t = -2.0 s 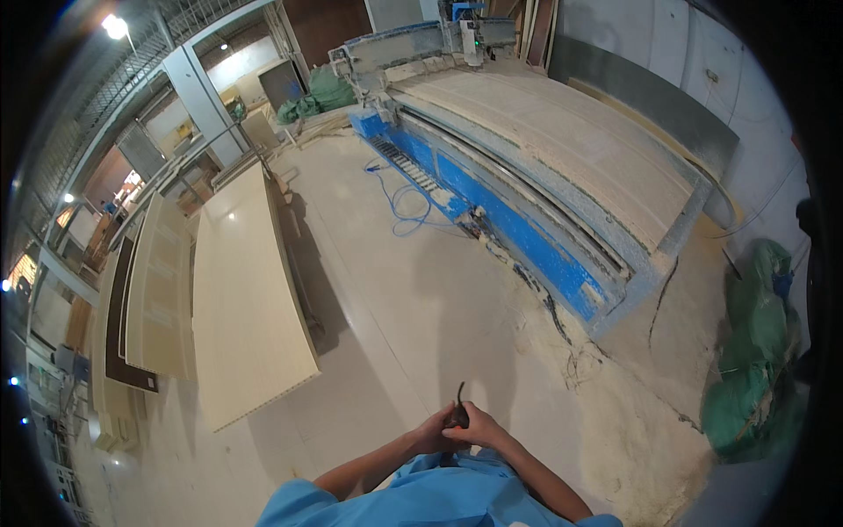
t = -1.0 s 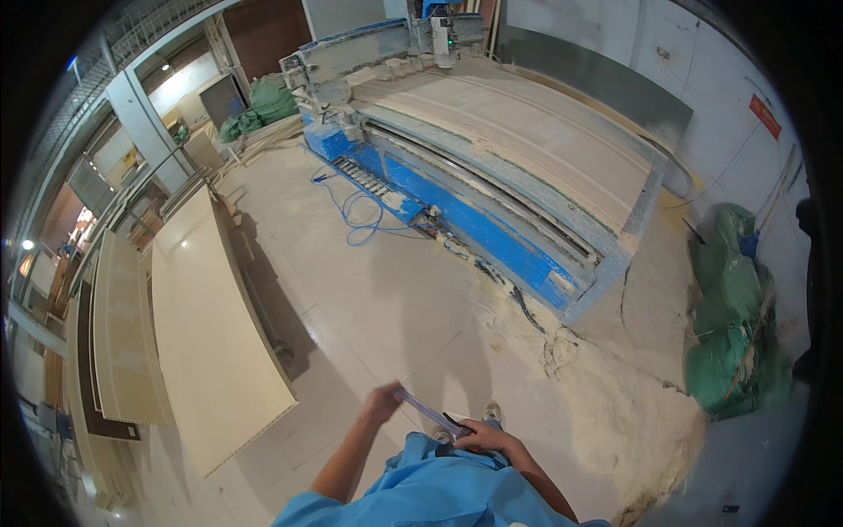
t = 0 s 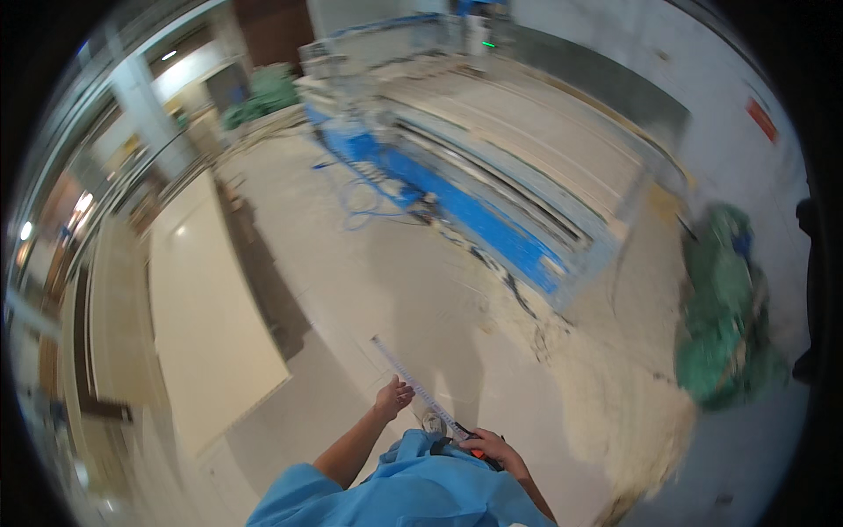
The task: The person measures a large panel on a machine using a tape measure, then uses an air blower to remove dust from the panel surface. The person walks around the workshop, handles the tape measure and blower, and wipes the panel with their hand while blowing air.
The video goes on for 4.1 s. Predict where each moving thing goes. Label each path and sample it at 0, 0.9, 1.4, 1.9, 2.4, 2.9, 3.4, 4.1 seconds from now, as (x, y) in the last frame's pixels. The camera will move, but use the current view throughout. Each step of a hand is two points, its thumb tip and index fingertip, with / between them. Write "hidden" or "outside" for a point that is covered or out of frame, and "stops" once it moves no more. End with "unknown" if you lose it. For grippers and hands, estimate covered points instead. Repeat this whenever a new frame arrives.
orange and black tape measure: (479, 451) (508, 491) (401, 523) outside outside outside outside outside
left hand: (397, 375)/(406, 384) outside outside outside outside outside outside outside
right hand: (464, 442)/(465, 440) (497, 493)/(505, 496) (381, 518)/(391, 515) outside outside outside outside outside

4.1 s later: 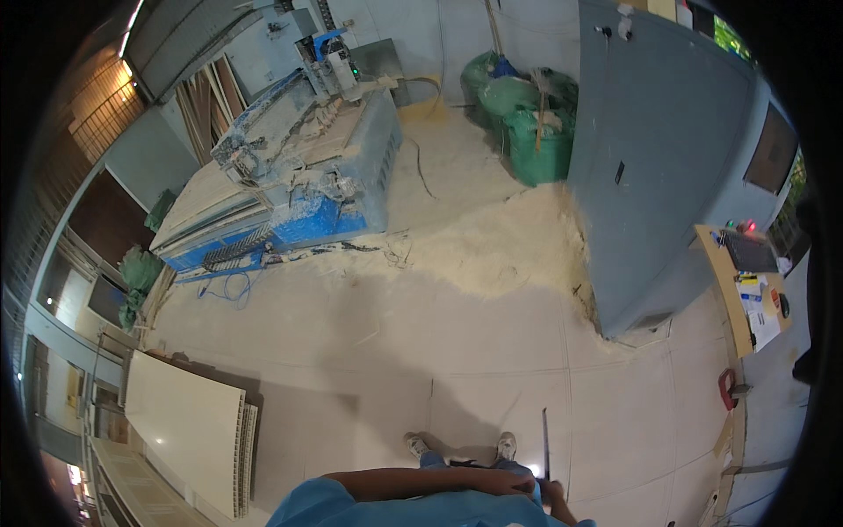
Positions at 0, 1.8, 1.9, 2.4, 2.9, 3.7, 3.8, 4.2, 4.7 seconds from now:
orange and black tape measure: (547, 491) (640, 463) (644, 456) (615, 436) (609, 442) (542, 321) (535, 323) (505, 351) (458, 349)
left hand: (528, 494)/(530, 490) (549, 430)/(558, 426) (559, 431)/(568, 426) (584, 411)/(597, 409) (430, 391)/(445, 379) (465, 379)/(471, 384) (462, 403)/(469, 408) (461, 455)/(470, 455) (414, 433)/(424, 434)
right hand: (538, 478)/(543, 489) (639, 475)/(629, 462) (646, 468)/(634, 453) (620, 452)/(612, 433) (604, 452)/(596, 444) (529, 325)/(530, 324) (521, 328)/(523, 326) (489, 360)/(491, 358) (448, 359)/(453, 358)

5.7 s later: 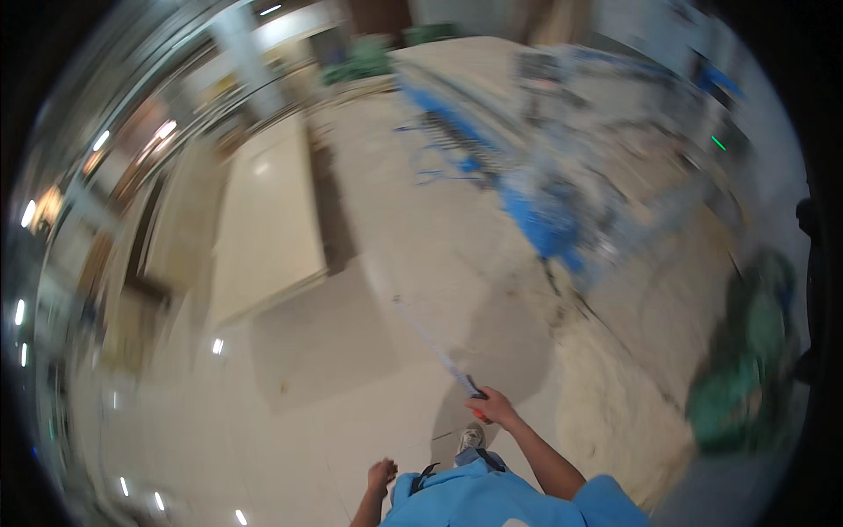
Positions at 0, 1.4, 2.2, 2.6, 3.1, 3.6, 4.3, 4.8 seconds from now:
orange and black tape measure: (481, 407) (520, 405) (591, 422) (622, 343) (639, 271) (671, 239) (670, 250) (652, 270)
left hand: (390, 458)/(395, 462) (414, 359)/(417, 371) (464, 410)/(470, 421) (479, 364)/(484, 373) (507, 294)/(510, 303) (518, 225)/(522, 233) (543, 210)/(538, 219) (557, 198)/(550, 206)
right hand: (469, 401)/(477, 403) (536, 388)/(525, 396) (604, 409)/(595, 417) (631, 331)/(625, 338) (646, 259)/(643, 265) (675, 227)/(672, 236) (670, 241)/(669, 252) (650, 262)/(655, 274)

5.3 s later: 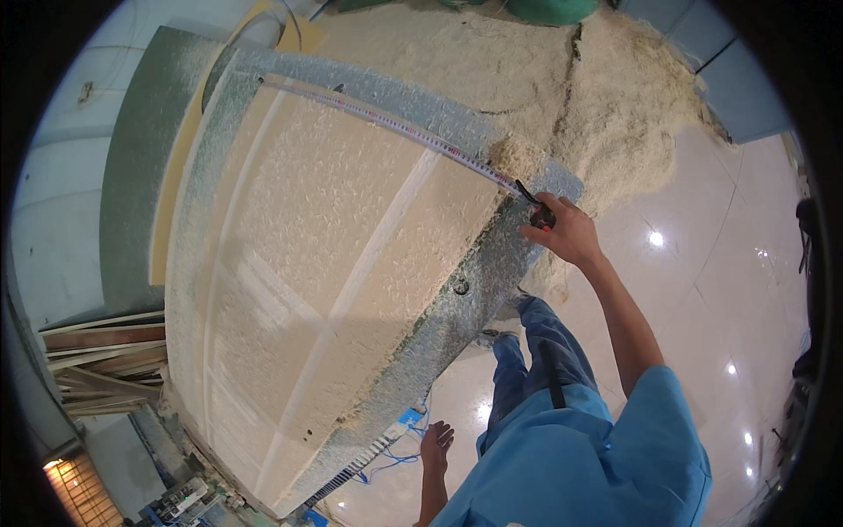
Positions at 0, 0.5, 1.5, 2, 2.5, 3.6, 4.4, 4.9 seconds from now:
orange and black tape measure: (541, 217) (533, 294) (362, 434) (298, 457) (302, 447) (538, 227) (527, 236) (692, 448)
left hand: (429, 426)/(442, 422) (451, 410)/(459, 399) (299, 467)/(303, 458) (401, 470)/(406, 462) (439, 451)/(447, 446) (489, 463)/(499, 455) (519, 489)/(530, 478) (426, 522)/(429, 511)
right hand: (526, 232)/(541, 198) (510, 299)/(519, 294) (337, 464)/(347, 458) (289, 472)/(296, 461) (293, 464)/(301, 450) (557, 266)/(522, 220) (547, 282)/(516, 237) (691, 469)/(678, 454)

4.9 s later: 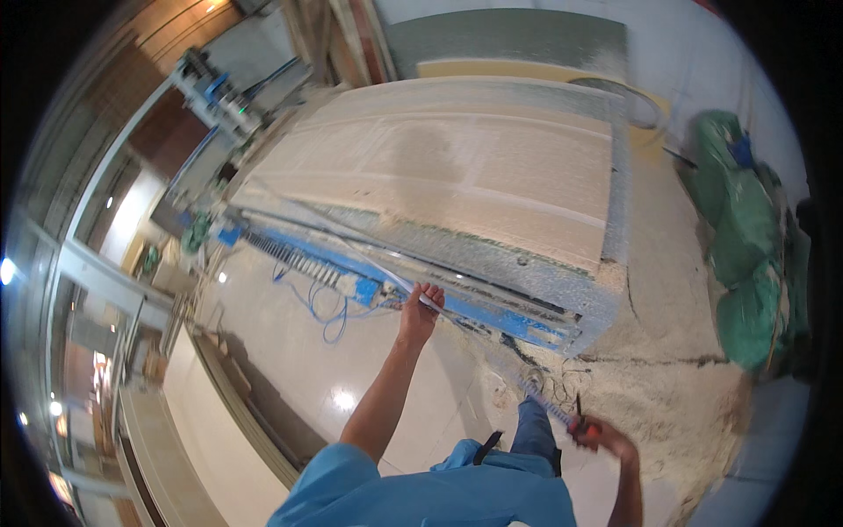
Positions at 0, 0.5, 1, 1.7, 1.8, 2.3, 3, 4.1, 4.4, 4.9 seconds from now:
orange and black tape measure: (585, 428) (541, 522) outside hidden hidden hidden hidden hidden hidden hidden
left hand: (410, 287)/(423, 285) (379, 341)/(391, 343) outside unknown
right hand: (575, 440)/(571, 428) outside/(534, 525) outside unknown

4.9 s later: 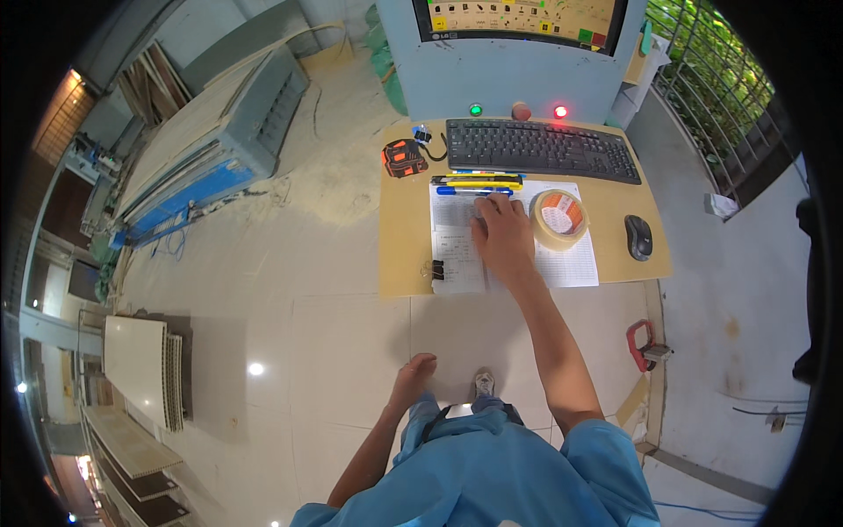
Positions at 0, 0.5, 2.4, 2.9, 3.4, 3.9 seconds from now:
roll of masking tape: (558, 219) (558, 219) (516, 224) (516, 226) (517, 228) (534, 260)
left hand: (432, 366)/(432, 360) (434, 398)/(431, 396) (430, 412)/(428, 412) (430, 414)/(429, 415) (422, 419)/(423, 420) (420, 431)/(419, 431)
right hand: (477, 222)/(482, 206) (477, 224)/(486, 202) (513, 258)/(514, 239) (514, 261)/(509, 240) (515, 265)/(510, 238) (428, 363)/(412, 351)

